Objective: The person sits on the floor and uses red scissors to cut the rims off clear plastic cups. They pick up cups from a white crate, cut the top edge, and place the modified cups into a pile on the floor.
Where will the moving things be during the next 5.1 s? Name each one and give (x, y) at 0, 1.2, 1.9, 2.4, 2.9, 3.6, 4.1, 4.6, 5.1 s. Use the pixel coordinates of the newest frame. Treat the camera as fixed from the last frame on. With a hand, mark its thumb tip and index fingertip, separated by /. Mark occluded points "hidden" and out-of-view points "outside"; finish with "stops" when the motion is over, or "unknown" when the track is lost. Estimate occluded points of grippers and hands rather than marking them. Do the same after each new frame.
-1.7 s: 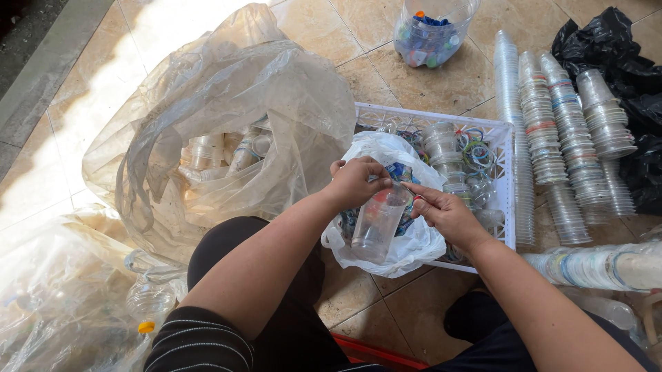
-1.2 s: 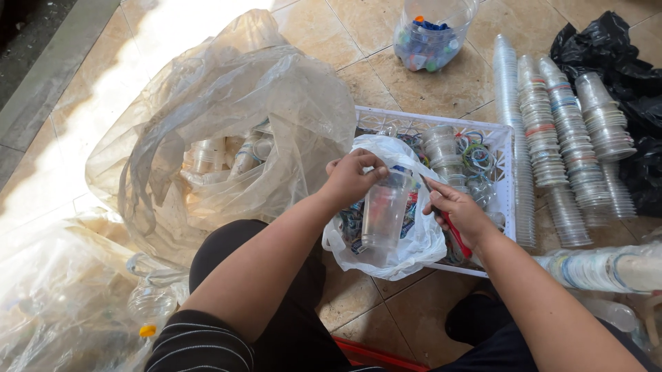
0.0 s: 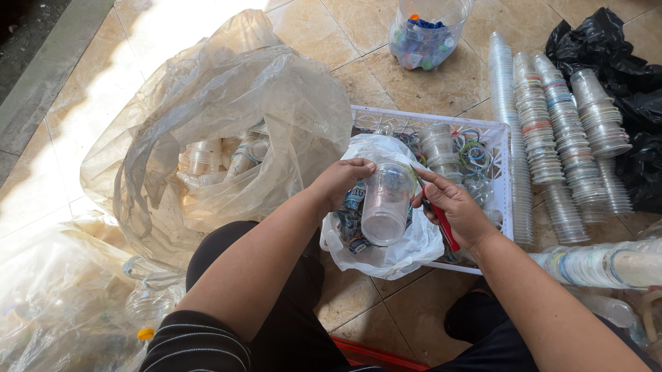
red-handled cutter: (440, 215) (423, 201) (445, 215) (452, 194) (466, 200) (531, 199) outside outside (600, 303)
clear plastic cup: (387, 205) (378, 224) (380, 203) (390, 187) (425, 178) (557, 237) outside outside (641, 313)
left hand: (374, 165)/(378, 168) (388, 183)/(385, 185) (372, 159)/(373, 162) (365, 153)/(364, 155) (370, 147)/(367, 147) (406, 144)/(404, 151) (449, 192)/(455, 201) (469, 197)/(464, 200) (470, 204)/(462, 206)
right hand: (429, 183)/(416, 170) (418, 196)/(406, 185) (421, 188)/(421, 186) (427, 198)/(433, 188) (436, 191)/(451, 179) (498, 191)/(519, 179) outside (646, 323)/outside (581, 298)/(605, 300)

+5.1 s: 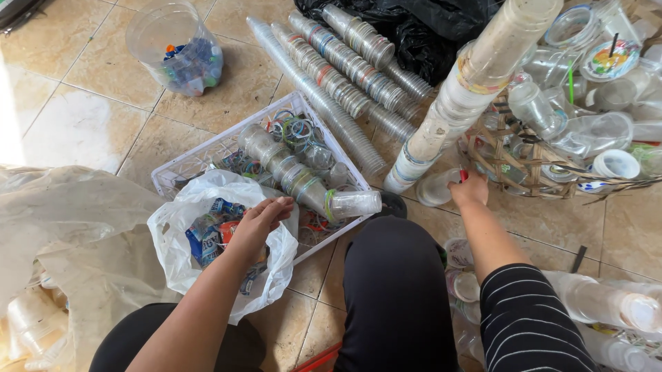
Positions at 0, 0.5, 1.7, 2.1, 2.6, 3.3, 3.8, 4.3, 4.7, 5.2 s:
red-handled cutter: (463, 177) (473, 182) (345, 194) (347, 193) (350, 193) (353, 166) (317, 190) (306, 185) (321, 161) (355, 145)
clear plastic cup: (440, 187) (434, 195) (247, 287) stops
clear cup with green rim: (352, 204) (352, 204) (366, 203) (368, 204) (375, 209) (335, 188) (295, 193) (306, 192) (321, 189) (317, 167)
clear cup with green rim: (357, 204) (357, 204) (365, 205) (366, 207) (374, 210) (326, 200) (284, 212) (289, 209) (307, 204) (301, 241)
clear plastic cup: hidden hidden hidden hidden hidden (325, 185) (281, 193) (295, 191) (304, 187) (311, 164)
left hand: (282, 196)/(291, 197) (279, 199)/(284, 199) (252, 193)/(262, 194) (255, 194)/(264, 194) (254, 197)/(263, 197) (281, 213)/(278, 202) (296, 210)/(265, 184) (311, 207)/(284, 178) (326, 214)/(300, 182) (307, 202)/(284, 178)
right hand: (450, 183)/(466, 171) (453, 184)/(479, 173) (353, 199)/(344, 191) (355, 202)/(346, 190) (360, 207)/(353, 197) (333, 177)/(333, 170) (296, 201)/(291, 191) (303, 201)/(288, 187) (313, 178)/(301, 166) (328, 143)/(330, 132)

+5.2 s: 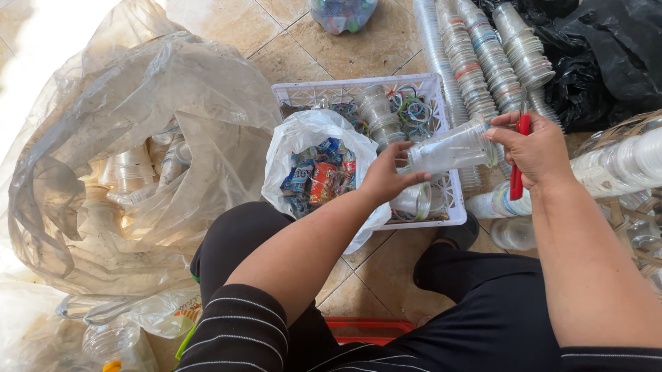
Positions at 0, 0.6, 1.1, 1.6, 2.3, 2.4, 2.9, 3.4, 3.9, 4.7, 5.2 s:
red-handled cutter: (520, 150) (525, 148) (483, 159) (421, 166) (412, 168) (408, 168) (406, 170) (396, 184) (373, 175) (360, 170) (358, 167)
clear cup with green rim: (445, 152) (414, 157) (355, 162) (334, 163) (332, 132) (333, 131) (337, 134) (341, 143) (333, 183) (325, 193) (324, 195)
clear plastic cup: (457, 147) (472, 149) (431, 171) (409, 181) hidden hidden hidden hidden hidden hidden hidden
left hand: (428, 180)/(408, 146) (387, 178)/(375, 153) (324, 178)/(329, 154) (325, 176)/(314, 140) (304, 141)/(295, 124) (305, 140)/(298, 120) (302, 133)/(298, 110) (348, 160)/(341, 163) (329, 146)/(329, 147) (330, 158)/(332, 157) (328, 154)/(330, 155)
right hand: (491, 135)/(500, 125) (499, 139)/(503, 131) (465, 158)/(466, 151) (405, 162)/(413, 143) (402, 129)/(387, 131) (400, 130)/(382, 131) (395, 136)/(384, 132) (384, 145)/(379, 146) (363, 163)/(353, 137) (352, 172)/(339, 152) (350, 172)/(336, 151)

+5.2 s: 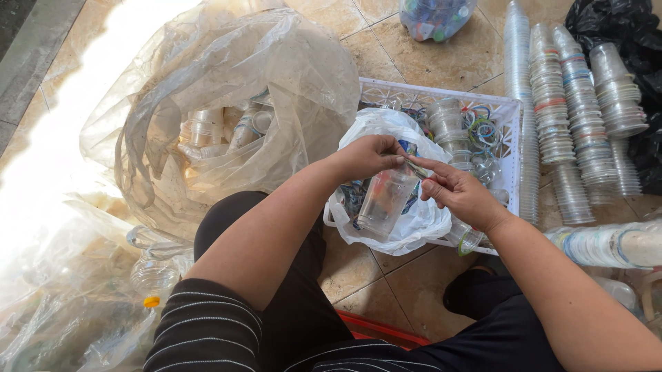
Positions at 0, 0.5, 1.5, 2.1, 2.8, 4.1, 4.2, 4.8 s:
red-handled cutter: (432, 180) (426, 175) (420, 167) (447, 193) (418, 169) (423, 173) (440, 179) (449, 193)
left hand: (404, 160)/(403, 160) (403, 157)/(400, 155) (401, 154)/(397, 156) (395, 153)/(393, 158) (399, 157)/(397, 160) (397, 150)/(396, 155) (397, 149)/(397, 153) (392, 143)/(393, 150)
right hand: (424, 182)/(413, 159) (425, 179)/(413, 159) (414, 171)/(406, 153) (435, 163)/(419, 146) (418, 171)/(407, 156) (424, 165)/(414, 150) (435, 163)/(427, 151) (437, 162)/(422, 151)

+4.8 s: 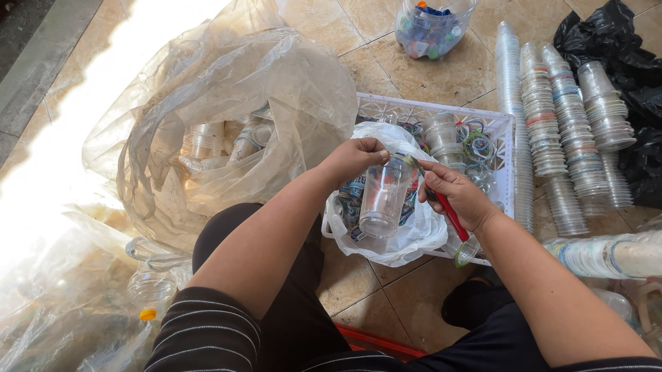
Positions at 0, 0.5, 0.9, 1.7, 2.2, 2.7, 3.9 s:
red-handled cutter: (443, 203) (443, 203) (445, 203) (452, 198) (458, 200) (452, 203) (443, 203)
left hand: (386, 153)/(387, 161) (387, 154)/(389, 160) (389, 156)/(390, 161) (396, 163)/(395, 165) (385, 156)/(386, 160) (389, 153)/(389, 158) (400, 170)/(398, 171)
right hand: (430, 172)/(416, 162) (426, 175)/(416, 156) (431, 173)/(417, 161) (439, 170)/(432, 159) (451, 164)/(442, 151) (441, 174)/(427, 162) (426, 175)/(418, 164)

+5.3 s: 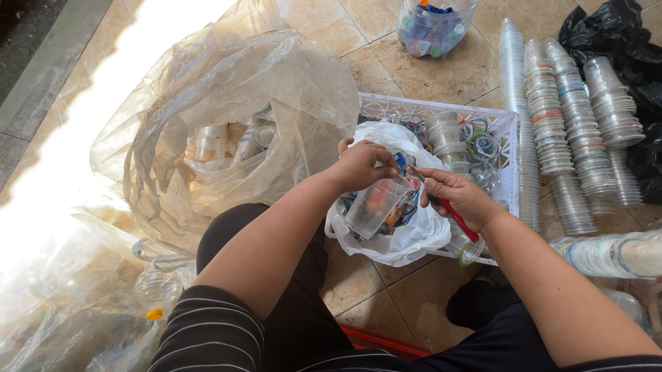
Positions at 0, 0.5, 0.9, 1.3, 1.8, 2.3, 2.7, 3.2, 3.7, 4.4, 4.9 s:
red-handled cutter: (447, 207) (440, 208) (450, 208) (441, 209) (434, 214) (433, 214) (430, 212) (426, 219) (440, 215) (449, 207) (443, 215)
clear cup with green rim: (376, 205) (376, 206) (371, 190) (384, 169) (386, 162) (380, 159) (378, 163) (377, 172) (386, 196) (391, 204) (380, 207)
left hand: (396, 173)/(392, 171) (396, 172)/(393, 171) (393, 172)/(387, 168) (397, 175)/(392, 170) (399, 172)/(392, 172) (396, 170)/(388, 169) (389, 170)/(385, 169) (383, 170)/(382, 169) (381, 171)/(378, 168) (383, 171)/(383, 169) (395, 177)/(392, 175)
right hand: (429, 178)/(416, 168) (424, 186)/(411, 178) (431, 171)/(422, 160) (420, 181)/(410, 167) (418, 186)/(409, 168) (415, 186)/(406, 171) (417, 185)/(407, 169) (413, 189)/(400, 170) (417, 189)/(416, 157) (430, 183)/(418, 165) (419, 192)/(408, 168)

